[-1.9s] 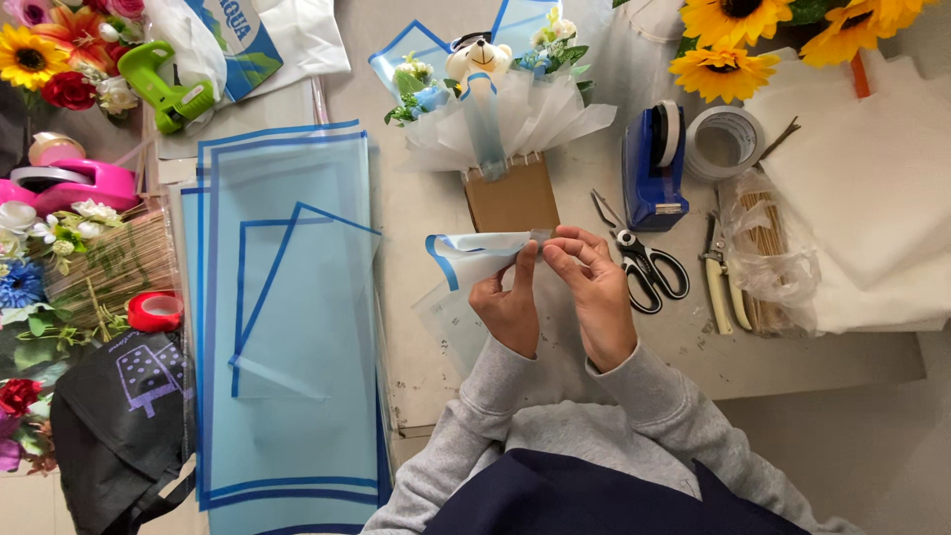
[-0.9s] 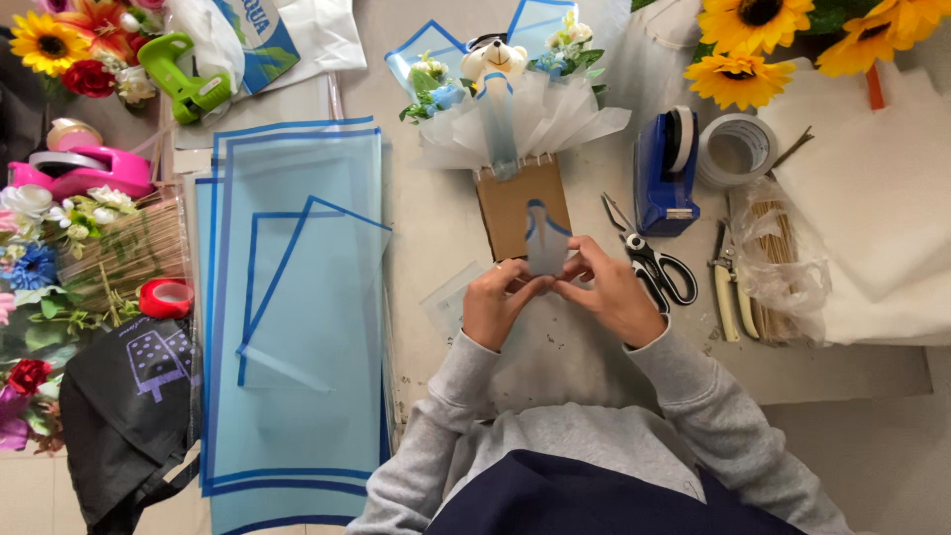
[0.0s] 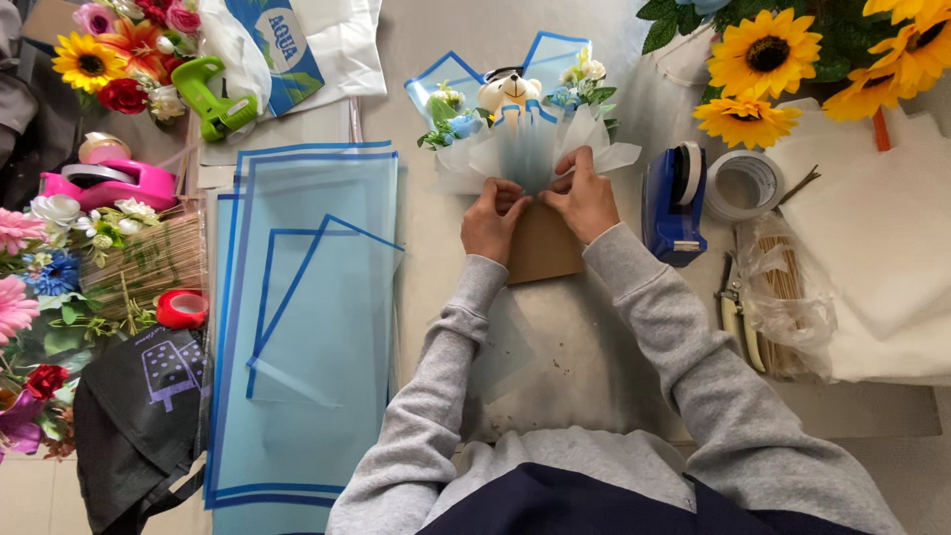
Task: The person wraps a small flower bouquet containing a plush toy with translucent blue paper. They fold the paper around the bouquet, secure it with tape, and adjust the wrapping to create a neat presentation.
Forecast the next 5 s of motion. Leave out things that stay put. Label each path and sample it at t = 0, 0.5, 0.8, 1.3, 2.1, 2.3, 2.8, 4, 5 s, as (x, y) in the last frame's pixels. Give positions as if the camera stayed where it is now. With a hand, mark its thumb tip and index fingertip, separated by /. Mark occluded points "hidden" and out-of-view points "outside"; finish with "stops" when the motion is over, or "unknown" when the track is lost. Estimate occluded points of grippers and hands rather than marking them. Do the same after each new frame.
left hand: (530, 198)/(514, 191) (527, 199)/(515, 196) (528, 194)/(520, 189) (529, 192)/(519, 193) (532, 191)/(523, 183) (531, 191)/(526, 185) (528, 189)/(527, 177) stops
right hand: (541, 196)/(563, 172) (539, 193)/(556, 172) (536, 194)/(552, 171) (542, 185)/(556, 163) (528, 144)/(527, 103) (521, 117)/(525, 103) (523, 116)/(541, 69) (534, 101)/(520, 90) (499, 71)/(518, 69)

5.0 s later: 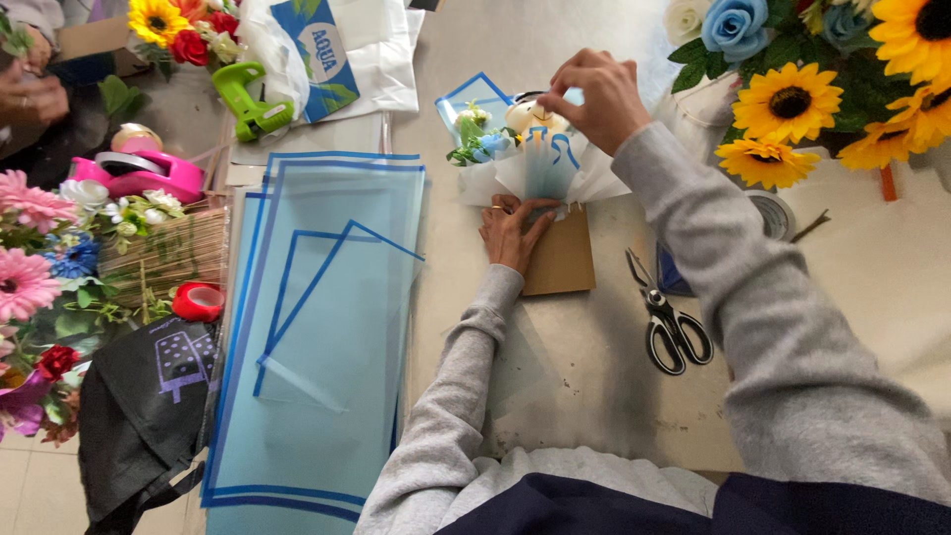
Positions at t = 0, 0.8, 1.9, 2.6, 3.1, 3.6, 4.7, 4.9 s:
folded blue-edged wrapping paper: (547, 169) (556, 189) stops
left hand: (551, 213)/(551, 201) (559, 230)/(558, 221) (560, 237)/(556, 223) (559, 235)/(554, 222) (559, 237)/(555, 224) (557, 237)/(551, 222) (556, 227)/(551, 221) (556, 227)/(553, 221)
right hand: (535, 100)/(553, 100) (567, 283)/(583, 240) (712, 257)/(727, 252) (706, 270)/(712, 271) (692, 309)/(707, 310) (580, 246)/(593, 221) (565, 227)/(574, 206) (562, 229)/(576, 207)

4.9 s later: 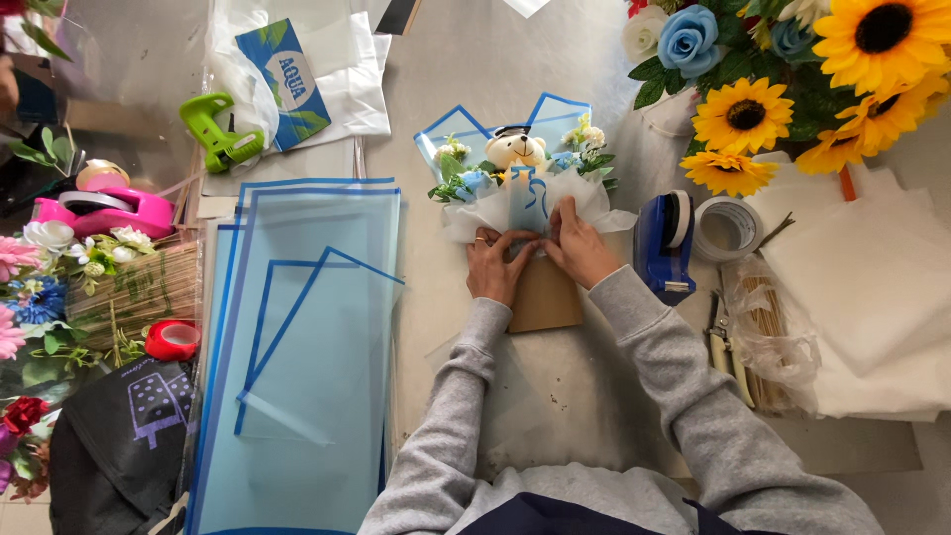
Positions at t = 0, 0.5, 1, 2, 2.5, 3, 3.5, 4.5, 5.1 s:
right hand: (542, 243)/(554, 222) (548, 237)/(561, 222) (559, 236)/(586, 238) (509, 168)/(527, 150) (524, 179)/(533, 162) (597, 185)/(604, 168) (688, 280)/(692, 271) (657, 319)/(661, 315) (540, 234)/(543, 218)

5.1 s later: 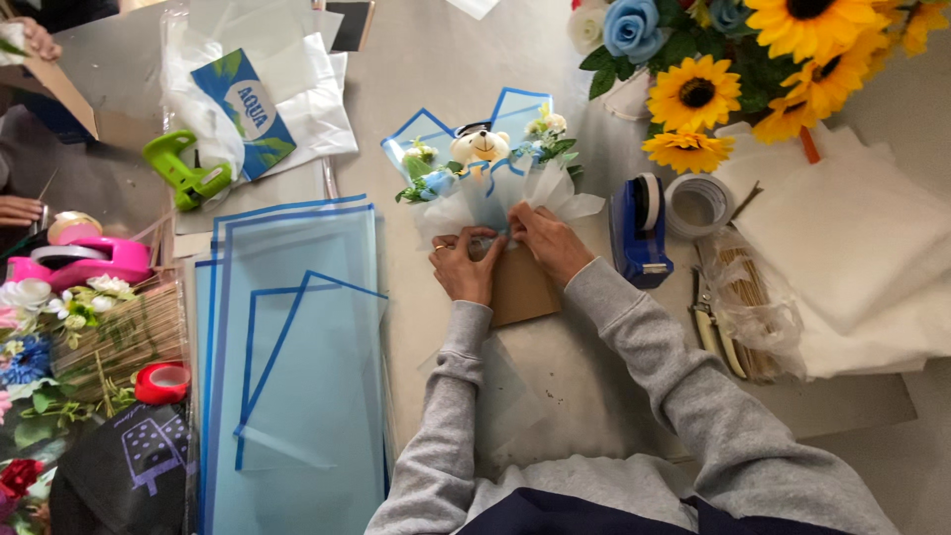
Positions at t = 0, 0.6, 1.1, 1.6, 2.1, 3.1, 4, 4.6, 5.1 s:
left hand: (503, 237)/(487, 235) (495, 236)/(486, 236) (500, 231)/(484, 235) (496, 234)/(452, 240) (498, 234)/(448, 239) (497, 233)/(481, 208) stops
right hand: (509, 234)/(510, 218) (509, 230)/(521, 219) (507, 231)/(515, 217) (506, 230)/(532, 224) (482, 177)/(492, 164) (671, 206)/(684, 199) (656, 274)/(659, 280) (634, 302)/(634, 293) (499, 230)/(501, 210)

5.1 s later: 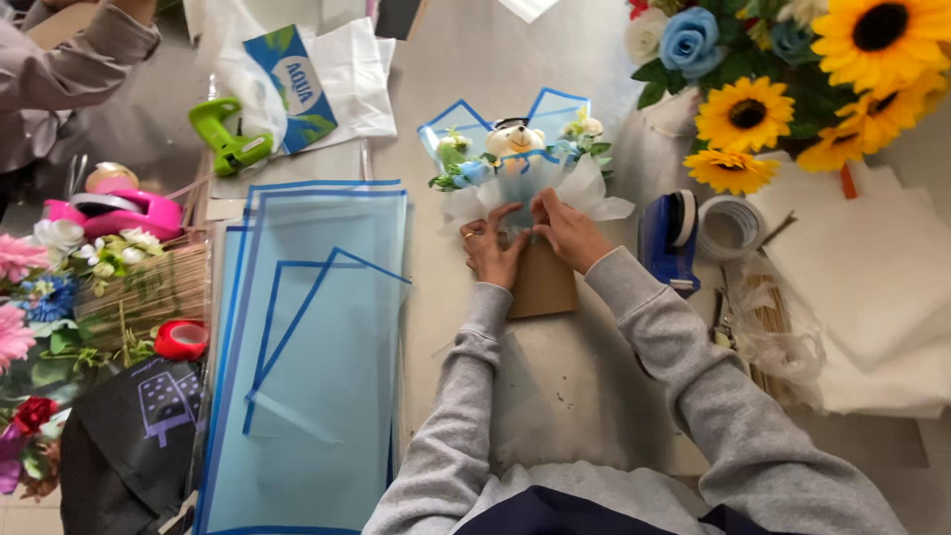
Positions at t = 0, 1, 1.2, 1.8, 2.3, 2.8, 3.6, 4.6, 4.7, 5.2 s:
small plain translucent paper sheet: (511, 382) (511, 382) (511, 382) (511, 382) (511, 382) (511, 382) hidden (524, 370) (532, 368) (540, 342)
left hand: (529, 231)/(511, 205) (524, 233)/(511, 204) (523, 233)/(511, 207) (517, 225)/(493, 212) (517, 224)/(499, 223) (528, 251)/(533, 237) (488, 278)/(485, 253) (504, 392)/(475, 346) (507, 370)/(490, 346) (514, 346)/(511, 338)
right hand: (529, 228)/(534, 209) (527, 225)/(528, 210) (527, 225)/(527, 210) (528, 225)/(536, 214) (538, 244)/(530, 230) (539, 235)/(537, 229) (573, 190)/(566, 196) (532, 364)/(521, 318) (534, 357)/(524, 308) (583, 339)/(594, 282)

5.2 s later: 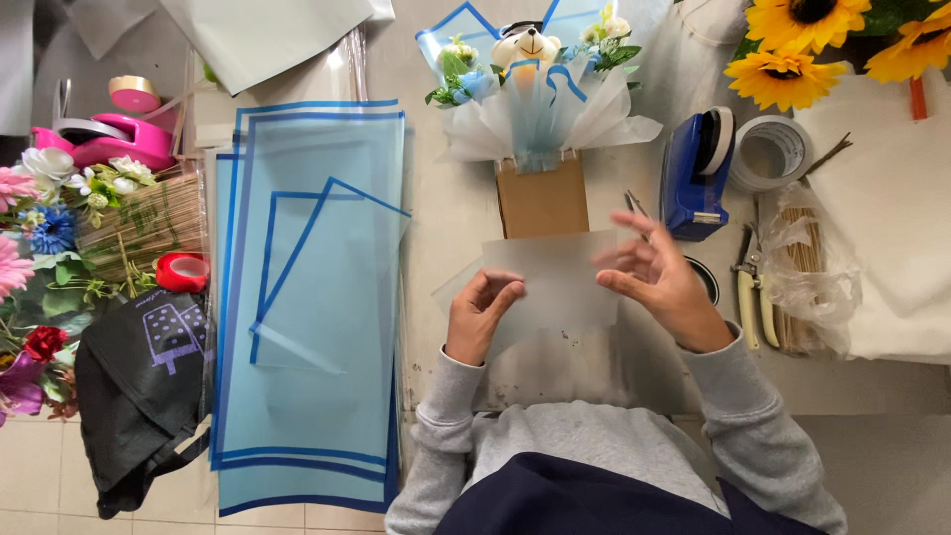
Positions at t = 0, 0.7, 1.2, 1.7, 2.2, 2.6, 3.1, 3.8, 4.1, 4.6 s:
small plain translucent paper sheet: (551, 281) (552, 253) (537, 258) (545, 273) (548, 275) (550, 277) (538, 290) (532, 292) (532, 281) (529, 279)
left hand: (523, 285)/(521, 277) (507, 272)/(498, 271) (537, 291)/(529, 287) (546, 301)/(536, 300) (542, 296)/(538, 296) (543, 298)/(540, 298) (540, 302)/(533, 307) (534, 312)/(527, 313) (532, 308)/(522, 301) (532, 308)/(490, 280)
right hand: (599, 279)/(615, 215) (595, 259)/(604, 256) (550, 287)/(555, 281) (550, 299)/(555, 291) (550, 303)/(555, 293) (551, 305)/(556, 297) (549, 308)/(551, 302) (542, 317)/(547, 306) (542, 316)/(547, 309) (541, 306)/(549, 299)

